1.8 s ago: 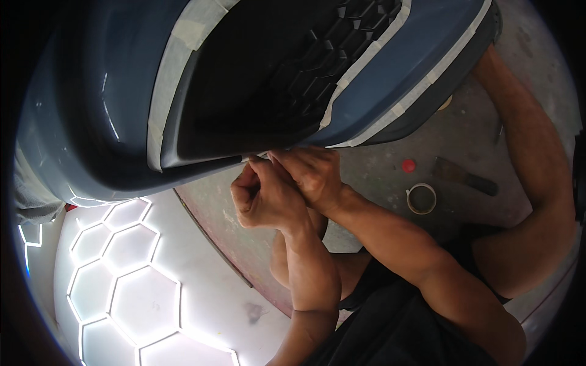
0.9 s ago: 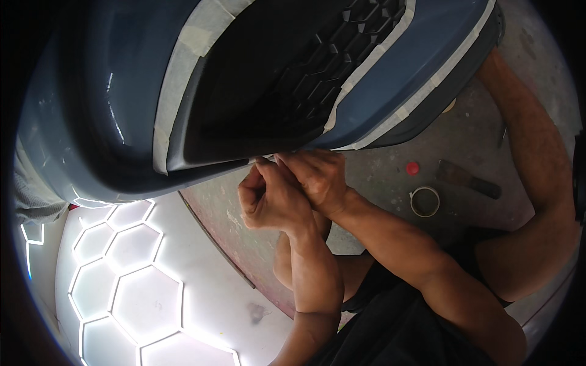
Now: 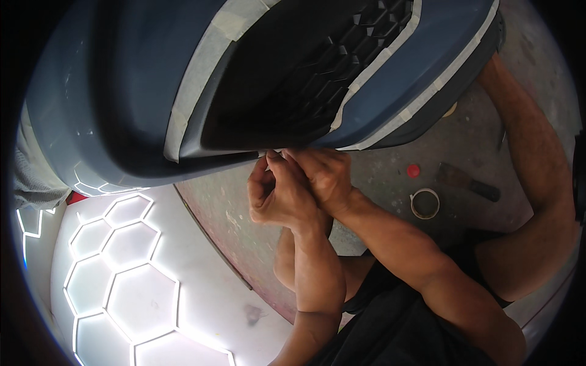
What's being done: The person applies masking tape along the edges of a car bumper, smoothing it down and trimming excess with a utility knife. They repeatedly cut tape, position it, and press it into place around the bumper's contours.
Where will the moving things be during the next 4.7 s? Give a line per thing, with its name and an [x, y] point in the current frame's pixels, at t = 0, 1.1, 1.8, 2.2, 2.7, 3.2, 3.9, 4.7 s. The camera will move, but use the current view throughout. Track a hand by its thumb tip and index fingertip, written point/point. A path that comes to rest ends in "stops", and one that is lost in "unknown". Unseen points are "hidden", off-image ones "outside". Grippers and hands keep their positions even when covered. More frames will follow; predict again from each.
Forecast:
left hand: [268, 152]/[273, 158] [274, 175]/[271, 163] [286, 175]/[281, 162] [321, 159]/[293, 140] [337, 149]/[293, 131] [332, 155]/[291, 134] [309, 173]/[303, 158] [322, 174]/[317, 160]
right hand: [289, 156]/[289, 148] [287, 151]/[290, 148] [299, 136]/[305, 132] [343, 140]/[347, 134] [366, 142]/[370, 136] [403, 135]/[405, 128] [479, 127]/[484, 120] [467, 168]/[469, 154]

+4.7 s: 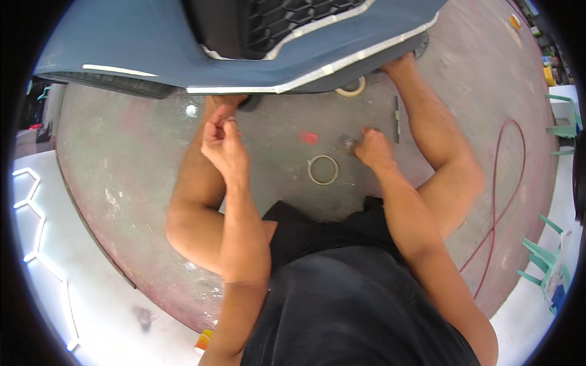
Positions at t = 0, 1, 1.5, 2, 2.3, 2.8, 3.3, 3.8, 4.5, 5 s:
putty knife with black handle: [359, 147] [262, 82] [231, 86] [226, 86] [231, 89] [227, 86] [259, 101] [230, 86] [240, 74] [245, 67]
left hand: [230, 120]/[227, 107] [267, 85]/[232, 59] [244, 109]/[222, 92] [261, 90]/[236, 63] [269, 91]/[240, 63] [258, 90]/[234, 62] [280, 82]/[233, 54] [263, 92]/[224, 61] [247, 90]/[216, 58] [245, 90]/[214, 61]
right hand: [364, 145]/[367, 135] [292, 95]/[300, 93] [265, 88]/[274, 88] [271, 81]/[278, 82] [278, 85]/[286, 87] [276, 80]/[283, 80] [316, 95]/[322, 96] [271, 87]/[278, 87] [254, 86]/[265, 89] [253, 88]/[263, 91]

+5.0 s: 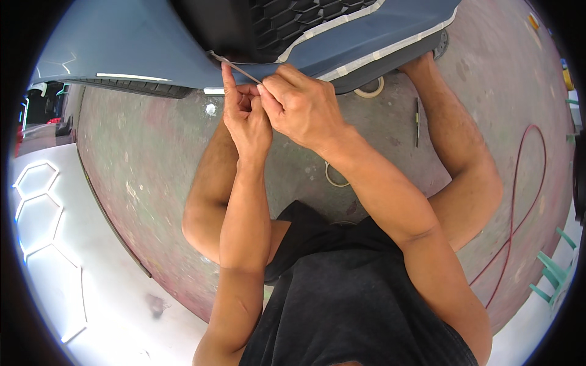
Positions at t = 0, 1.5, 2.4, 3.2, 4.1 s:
putty knife with black handle: [249, 76] [248, 94] [240, 81] [257, 78] [315, 95]
left hand: [258, 93]/[227, 65] [264, 99]/[224, 75] [262, 94]/[226, 74] [267, 100]/[236, 66] [271, 88]/[218, 58]
right hand: [264, 92]/[274, 94] [271, 110]/[272, 105] [255, 104]/[265, 102] [271, 93]/[278, 95] [321, 113]/[331, 120]

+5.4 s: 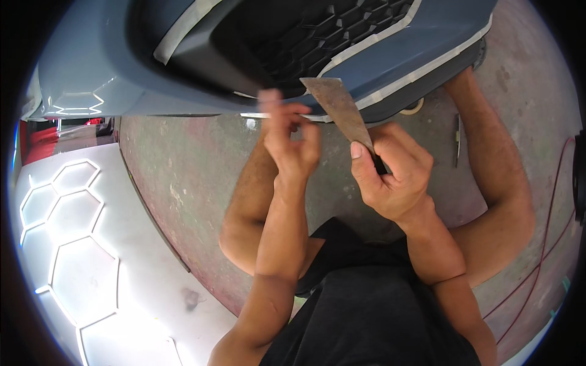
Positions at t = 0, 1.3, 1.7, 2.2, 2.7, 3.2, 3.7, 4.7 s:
putty knife with black handle: [353, 126] [404, 140] [427, 142] [417, 163] [417, 174] [294, 123] [297, 116] [312, 124]
left hand: [302, 121]/[258, 91] [313, 132]/[280, 98] [323, 109]/[261, 91] [354, 131]/[293, 94] [347, 112]/[309, 81] [303, 143]/[297, 125] [310, 140]/[305, 123] [317, 139]/[313, 121]
right hand: [357, 144]/[362, 146] [404, 139]/[398, 141] [433, 135]/[423, 132] [440, 137]/[431, 130] [427, 146]/[425, 141] [320, 109]/[323, 102] [325, 99]/[324, 91] [346, 111]/[341, 100]

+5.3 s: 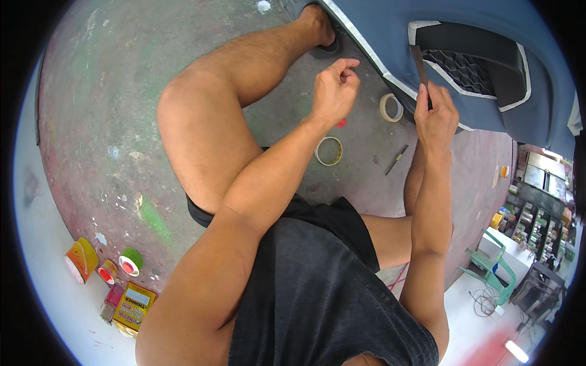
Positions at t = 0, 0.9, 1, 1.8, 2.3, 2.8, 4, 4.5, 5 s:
putty knife with black handle: [423, 79] [456, 142] [448, 145] [363, 169] stops
nearly empty masking tape roll: [329, 151] hidden hidden [330, 147] [399, 127] [390, 124] hidden [330, 170] [330, 170]
small piece of masking tape: hidden hidden hidden hidden hidden hidden hidden [358, 89] [372, 87]
left hand: [351, 78]/[355, 65] [416, 93]/[406, 46] [413, 89]/[408, 46] [324, 102]/[328, 102] [357, 100]/[362, 97] [385, 117]/[391, 105] [352, 117]/[352, 116] [353, 89]/[356, 89] [365, 86]/[370, 85]
right hand: [424, 86]/[426, 80] [450, 147]/[447, 148] [438, 148]/[437, 152] [320, 147]/[326, 145] [399, 131]/[397, 126] [392, 134]/[392, 126] [367, 133]/[370, 133] [341, 139]/[345, 134] [375, 94]/[374, 90]

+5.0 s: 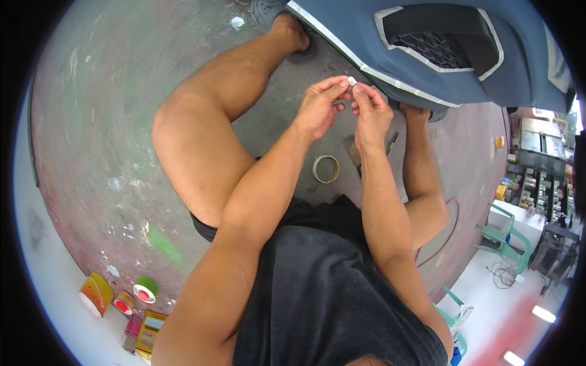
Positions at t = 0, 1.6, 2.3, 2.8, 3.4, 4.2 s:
small piece of masking tape: [352, 81] [390, 44] [387, 40] stops
left hand: [345, 82]/[350, 80] [344, 81]/[345, 72] stops
right hand: [356, 87]/[354, 85] [388, 46]/[392, 47] [387, 43]/[388, 44] [386, 42]/[389, 43] [386, 42]/[387, 44] [385, 39]/[391, 42]

